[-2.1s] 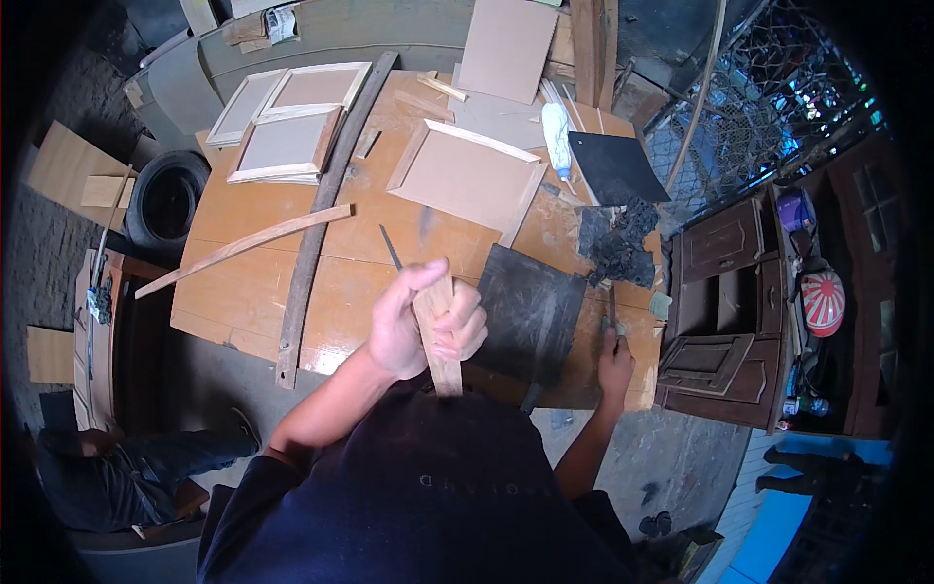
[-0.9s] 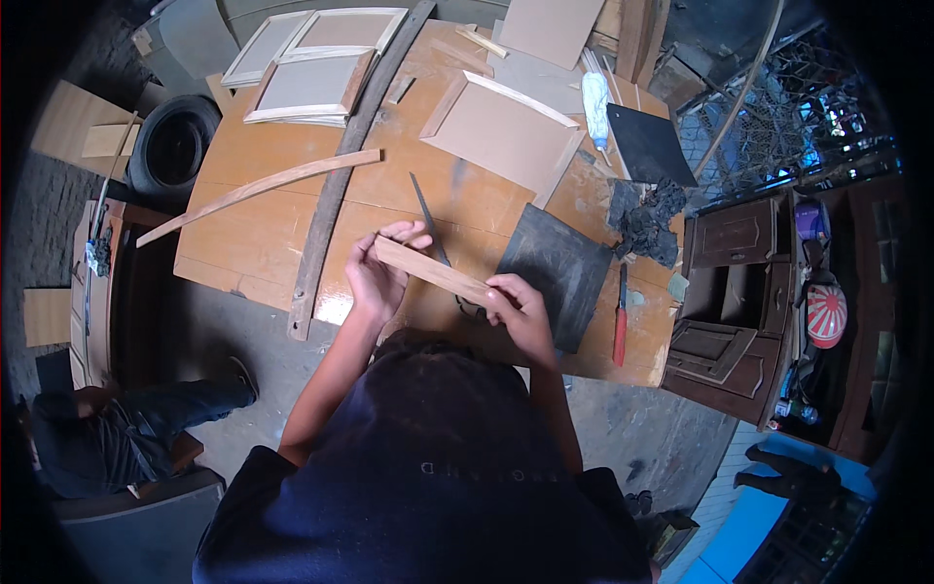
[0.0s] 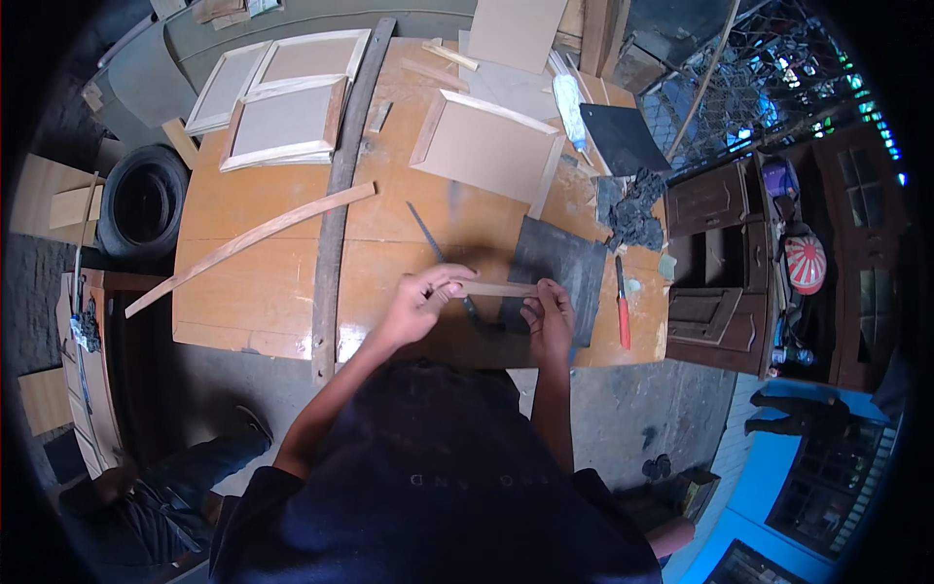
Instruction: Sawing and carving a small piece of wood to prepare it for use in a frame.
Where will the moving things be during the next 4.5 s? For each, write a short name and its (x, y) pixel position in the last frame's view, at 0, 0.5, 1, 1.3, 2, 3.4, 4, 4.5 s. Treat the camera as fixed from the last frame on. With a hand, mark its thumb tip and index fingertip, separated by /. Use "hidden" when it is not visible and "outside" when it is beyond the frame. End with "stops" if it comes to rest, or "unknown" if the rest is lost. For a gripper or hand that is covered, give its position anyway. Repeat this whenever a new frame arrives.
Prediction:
short mitered wood piece: (493, 289) (533, 256) (547, 246) (555, 240) (571, 228) (488, 278) (554, 271) (589, 280)
partly framed board: (486, 147) (486, 147) (482, 159) (471, 167) (430, 271) (378, 332) (415, 304) (425, 287)
straight pale wood strip: (547, 177) (547, 177) (554, 166) (557, 170) (588, 193) stops
thin-bladed hand saw: (441, 260) (441, 260) (441, 260) (441, 260) (441, 260) (441, 260) (537, 263) (569, 285)
black sandpaper sheet: (556, 280) (556, 280) (556, 280) (556, 280) (556, 280) (556, 280) (569, 294) (602, 300)
left hand: (455, 282)/(469, 275) (516, 277)/(517, 255) (414, 155)/(393, 144) (407, 182)/(389, 175) (385, 338)/(369, 329) (341, 402)/(329, 396) (365, 354)/(352, 347) (374, 336)/(358, 334)
right hand: (541, 286)/(543, 281) (555, 235)/(558, 226) (516, 201)/(536, 204) (527, 206)/(541, 208) (611, 193)/(595, 192) (510, 299)/(511, 293) (569, 292)/(570, 289) (594, 307)/(601, 293)

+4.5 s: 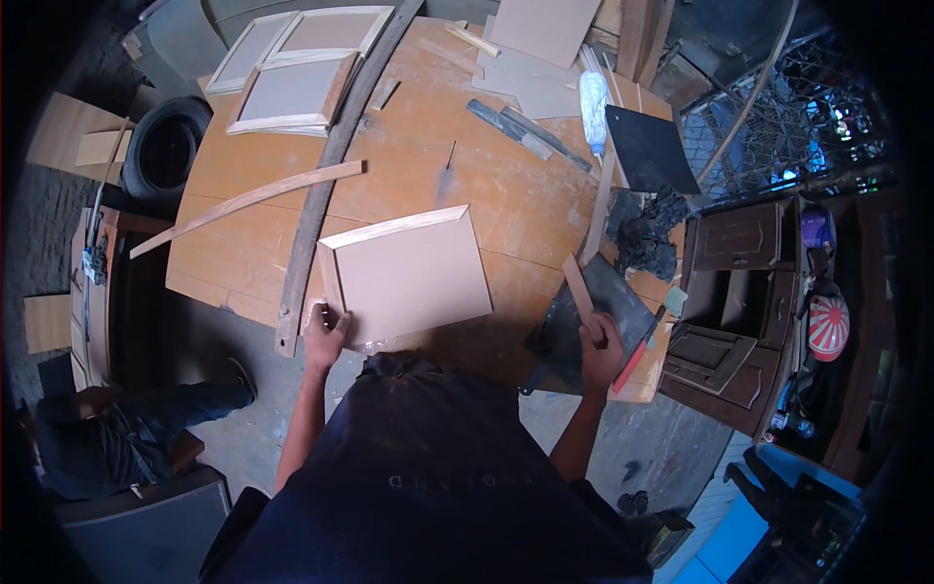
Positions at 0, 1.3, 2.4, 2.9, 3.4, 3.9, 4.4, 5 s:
short mitered wood piece: (582, 298) (480, 258) stops
left hand: (346, 315)/(333, 310) (446, 227)/(451, 213) (444, 230)/(461, 214) stops
right hand: (583, 328)/(593, 315) (478, 286)/(496, 264) stops

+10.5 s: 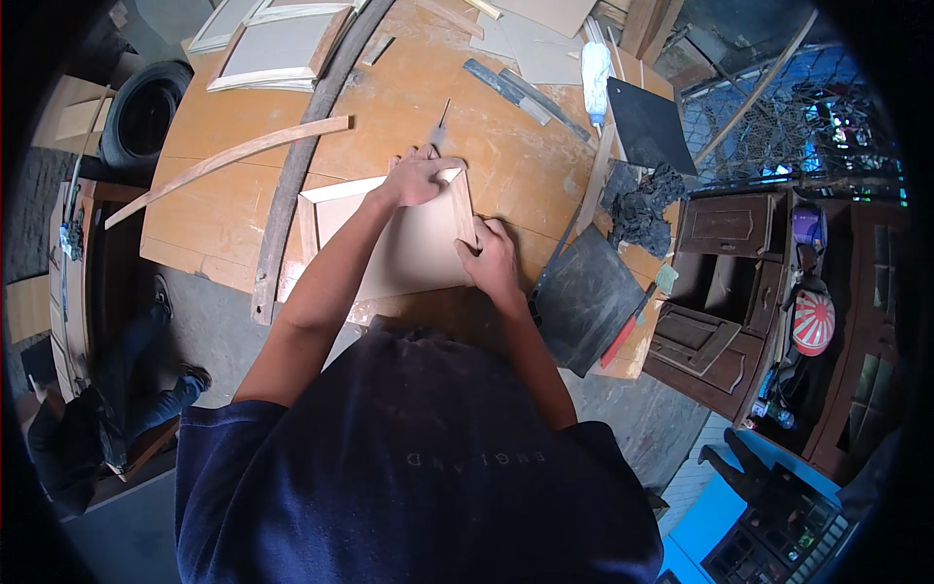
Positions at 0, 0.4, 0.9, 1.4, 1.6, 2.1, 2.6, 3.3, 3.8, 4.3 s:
short mitered wood piece: (463, 209) (462, 209) (462, 209) (463, 209) (492, 213) (594, 321) (591, 334) (591, 336) (614, 338) (546, 256)
black sandpaper sheet: (588, 299) (588, 299) (588, 299) (588, 299) (588, 299) (588, 298) (583, 300) (579, 304) (589, 296) (608, 297)
left hand: (438, 188)/(461, 167) (439, 188)/(461, 167) (438, 188)/(462, 168) (437, 188)/(461, 167) (440, 188)/(461, 164) (559, 270)/(583, 247) (579, 300)/(594, 281) (568, 305)/(590, 283) (585, 292)/(604, 271) (560, 201)/(571, 204)

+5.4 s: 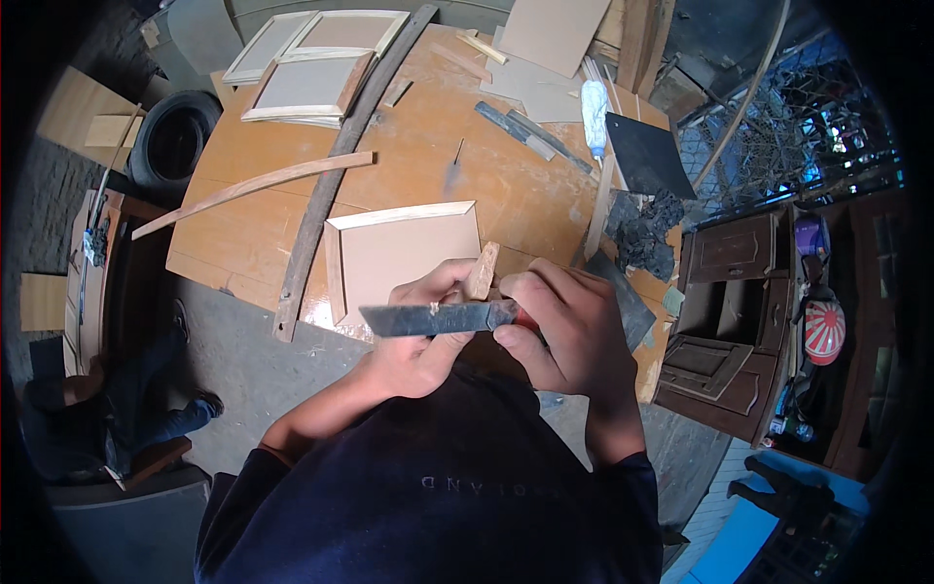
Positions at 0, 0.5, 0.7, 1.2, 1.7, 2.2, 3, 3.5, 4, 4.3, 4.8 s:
short mitered wood piece: (480, 277) (489, 278) (488, 278) (484, 276) (467, 304) (474, 279) (472, 287) (462, 304) (481, 288) (483, 294) (482, 301)
red-handled knife: (474, 315) (481, 315) (484, 317) (482, 313) (541, 258) (469, 316) (478, 320) (627, 240) (475, 323) (478, 325) (484, 336)
left hand: (480, 315)/(486, 277) (491, 317)/(491, 265) (488, 319)/(487, 261) (489, 314)/(491, 256) (479, 332)/(479, 277) (471, 325)/(474, 275) (477, 322)/(477, 267) (469, 333)/(466, 286) (482, 340)/(484, 271) (483, 343)/(482, 274) (488, 341)/(488, 279)
right hand: (493, 329)/(517, 301) (492, 326)/(524, 299) (502, 322)/(537, 302) (492, 319)/(536, 293) (557, 260)/(579, 256) (489, 326)/(530, 309) (477, 326)/(534, 305) (616, 252)/(633, 264) (479, 344)/(538, 316) (482, 343)/(544, 320) (485, 347)/(542, 324)

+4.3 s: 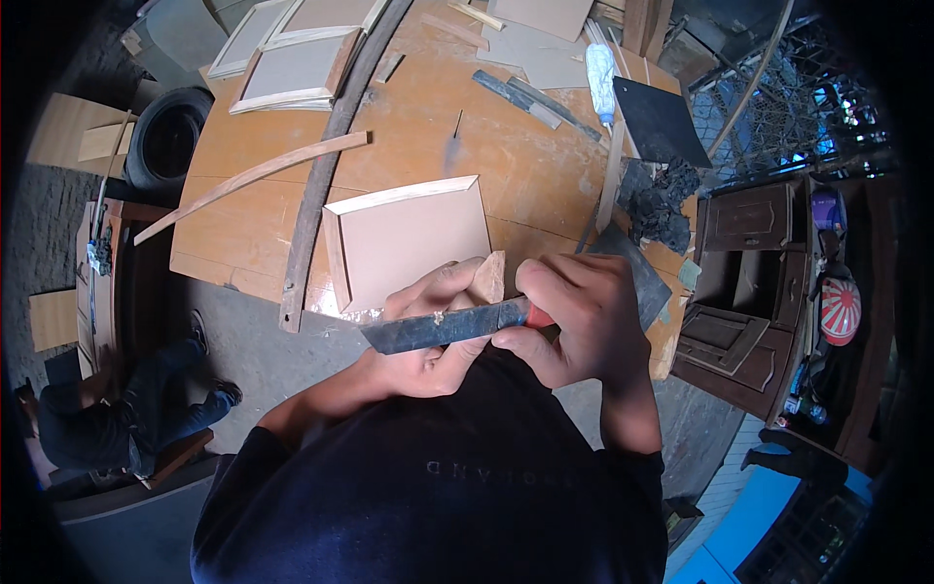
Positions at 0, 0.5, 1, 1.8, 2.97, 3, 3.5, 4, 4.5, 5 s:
short mitered wood piece: (485, 283) (484, 290) (486, 336) (479, 283) (490, 293) (490, 293) (489, 286) (490, 286) (485, 325) (479, 250)
red-handled knife: (479, 320) (486, 330) (526, 238) (477, 329) (488, 333) (488, 334) (494, 321) (504, 322) (538, 240) (603, 244)
left hand: (486, 336)/(483, 261) (492, 332)/(490, 267) (494, 357)/(498, 302) (491, 334)/(483, 260) (494, 334)/(497, 270) (496, 334)/(497, 271) (492, 324)/(495, 269) (496, 328)/(494, 274) (499, 354)/(500, 314) (505, 276)/(485, 228)
right hand: (483, 340)/(551, 311) (487, 342)/(549, 314) (542, 263)/(584, 264) (481, 349)/(550, 313) (495, 341)/(552, 317) (495, 343)/(552, 318) (493, 330)/(552, 304) (508, 333)/(566, 312) (557, 239)/(585, 249) (614, 242)/(587, 269)

